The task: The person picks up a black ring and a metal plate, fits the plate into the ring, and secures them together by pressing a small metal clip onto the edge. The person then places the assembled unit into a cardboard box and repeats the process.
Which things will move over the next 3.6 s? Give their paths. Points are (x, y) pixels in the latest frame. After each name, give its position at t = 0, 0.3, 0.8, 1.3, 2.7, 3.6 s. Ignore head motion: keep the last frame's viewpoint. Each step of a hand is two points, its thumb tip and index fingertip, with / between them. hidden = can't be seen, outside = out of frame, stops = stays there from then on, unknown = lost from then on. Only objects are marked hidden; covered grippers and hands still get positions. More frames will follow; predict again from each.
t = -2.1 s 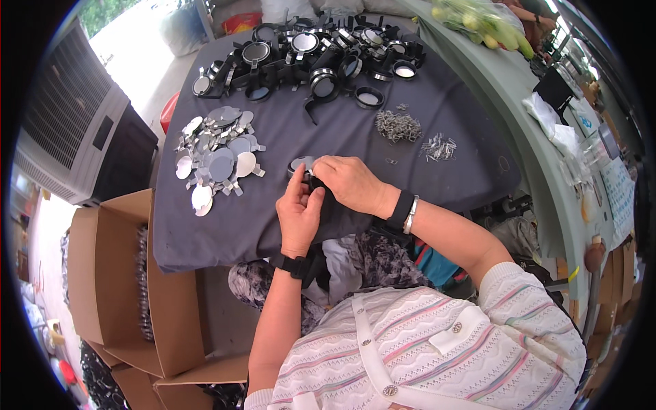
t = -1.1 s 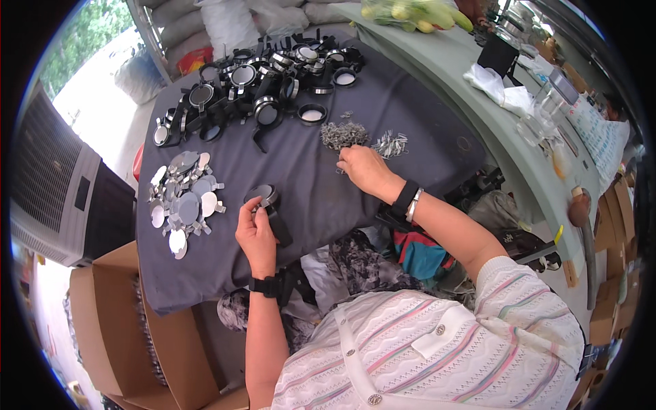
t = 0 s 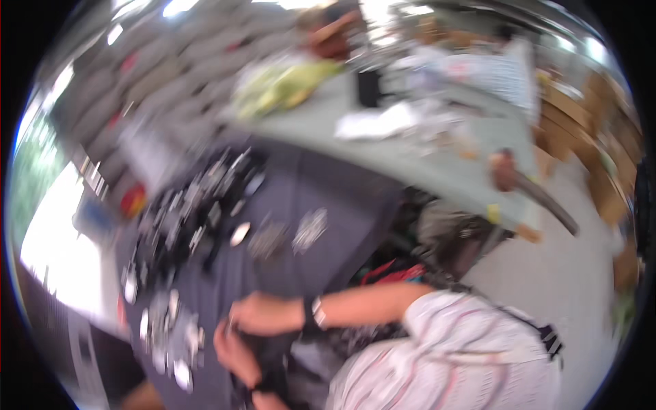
right hand: (240, 329)/(242, 326) (240, 320)/(239, 317) (235, 324)/(237, 321) (292, 251)/(292, 250) (235, 331)/(238, 328) (230, 320)/(231, 312)

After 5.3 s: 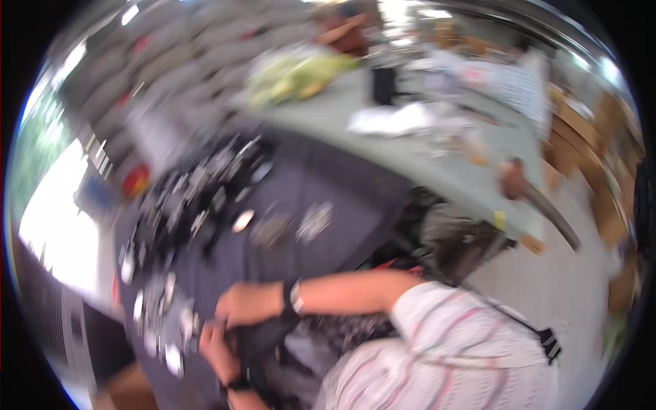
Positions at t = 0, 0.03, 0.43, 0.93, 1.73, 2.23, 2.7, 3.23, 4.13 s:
black ring with handle and steel band: hidden hidden hidden hidden hidden hidden outside outside (230, 310)
small flat dark bar tool: hidden hidden hidden (258, 295) (279, 292) (280, 265) (285, 273) hidden hidden
left hand: (224, 324)/(228, 328) (223, 323)/(228, 329) (228, 322)/(224, 321) (223, 317)/(224, 321) (167, 390)/(169, 386) outside outside outside (244, 316)/(224, 303)
right hand: (235, 323)/(232, 314) (234, 325)/(232, 313) (229, 327)/(223, 316) (264, 296)/(268, 290) (279, 295)/(277, 292) (279, 271)/(276, 268) (282, 277)/(279, 276) (246, 332)/(240, 334) (247, 319)/(253, 319)

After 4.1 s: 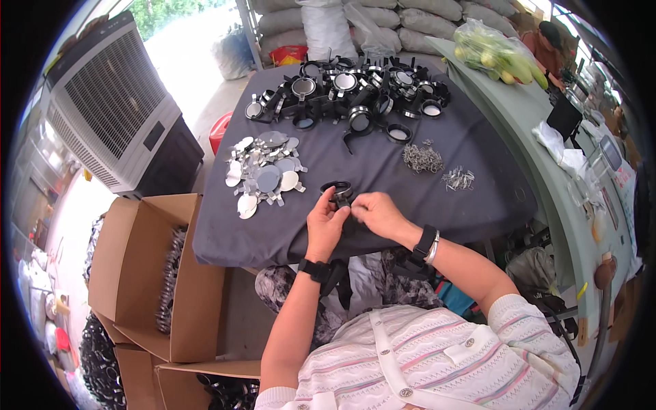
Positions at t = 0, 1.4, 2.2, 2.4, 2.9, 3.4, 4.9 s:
round metal plate with tab: hidden (282, 137) (333, 160) (348, 168) (338, 181) (336, 184) hidden
left hand: (347, 208)/(336, 187) (333, 216)/(326, 195) (343, 208)/(327, 183) (346, 205)/(320, 177) (349, 209)/(333, 183) (351, 210)/(342, 189) (334, 196)/(338, 191)
right hand: (349, 212)/(352, 216) (273, 186)/(272, 180) (383, 206)/(383, 203) (362, 178)/(363, 175) (353, 195)/(351, 192) (353, 196)/(350, 191) (387, 216)/(390, 207)

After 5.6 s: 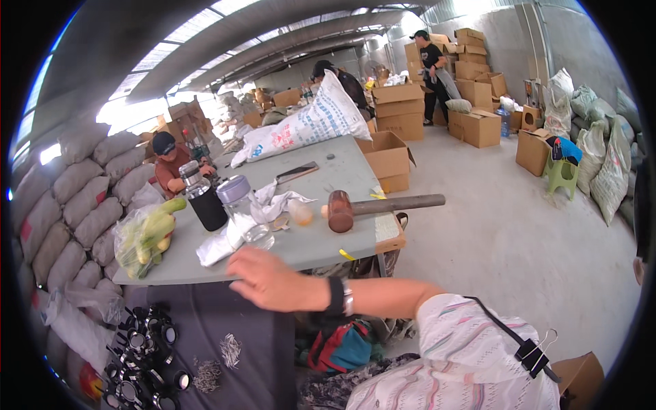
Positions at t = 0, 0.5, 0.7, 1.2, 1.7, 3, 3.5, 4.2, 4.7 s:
mallet with brown head: (376, 206) (374, 208) (368, 206) (338, 204) (345, 201) stops
right hand: (238, 288)/(237, 276) (371, 216)/(379, 207) (363, 214)/(371, 205) (345, 197)/(345, 194) (261, 354)/(259, 351) (235, 359)/(234, 359) outside outside outside

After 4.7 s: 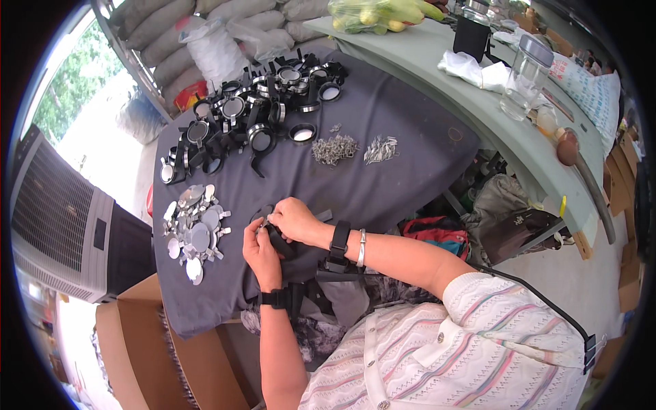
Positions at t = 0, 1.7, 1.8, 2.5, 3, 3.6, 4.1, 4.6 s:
small wire spring clip: hidden hidden hidden (317, 195) (307, 192) (268, 219) hidden hidden
right hand: (268, 216)/(277, 226) (324, 141)/(323, 140) (323, 136)/(322, 134) (305, 178)/(305, 176) (311, 188)/(306, 190) (283, 216)/(271, 209) (263, 241)/(261, 235) (257, 232)/(258, 226)

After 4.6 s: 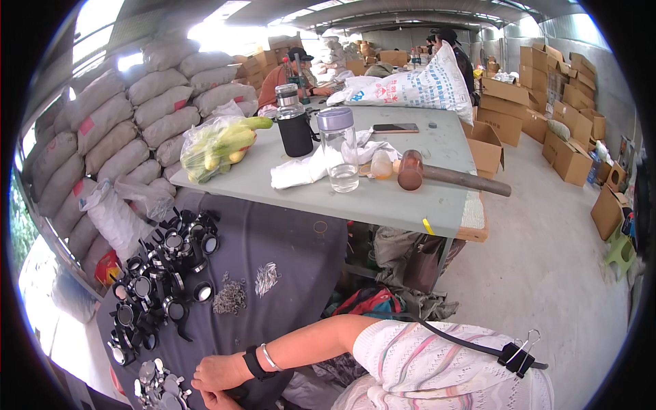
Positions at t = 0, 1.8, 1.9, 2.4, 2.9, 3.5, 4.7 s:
black ring with handle and steel band: hidden (215, 375) (215, 375) (214, 375) (214, 372) (216, 374) (219, 391)
small flat dark bar tool: (246, 357) (246, 357) (246, 357) (246, 357) (246, 357) (235, 356) (211, 382)
left hand: (210, 382)/(209, 377) (213, 379)/(210, 374) (213, 379)/(210, 374) (212, 378)/(210, 374) (212, 377)/(210, 372) (214, 386)/(211, 384) (222, 389)/(218, 389)
right hand: (209, 386)/(207, 381) (215, 369)/(216, 372) (216, 369)/(217, 371) (214, 370)/(217, 373) (242, 353)/(242, 348) (243, 354)/(234, 351) (219, 383)/(213, 378)

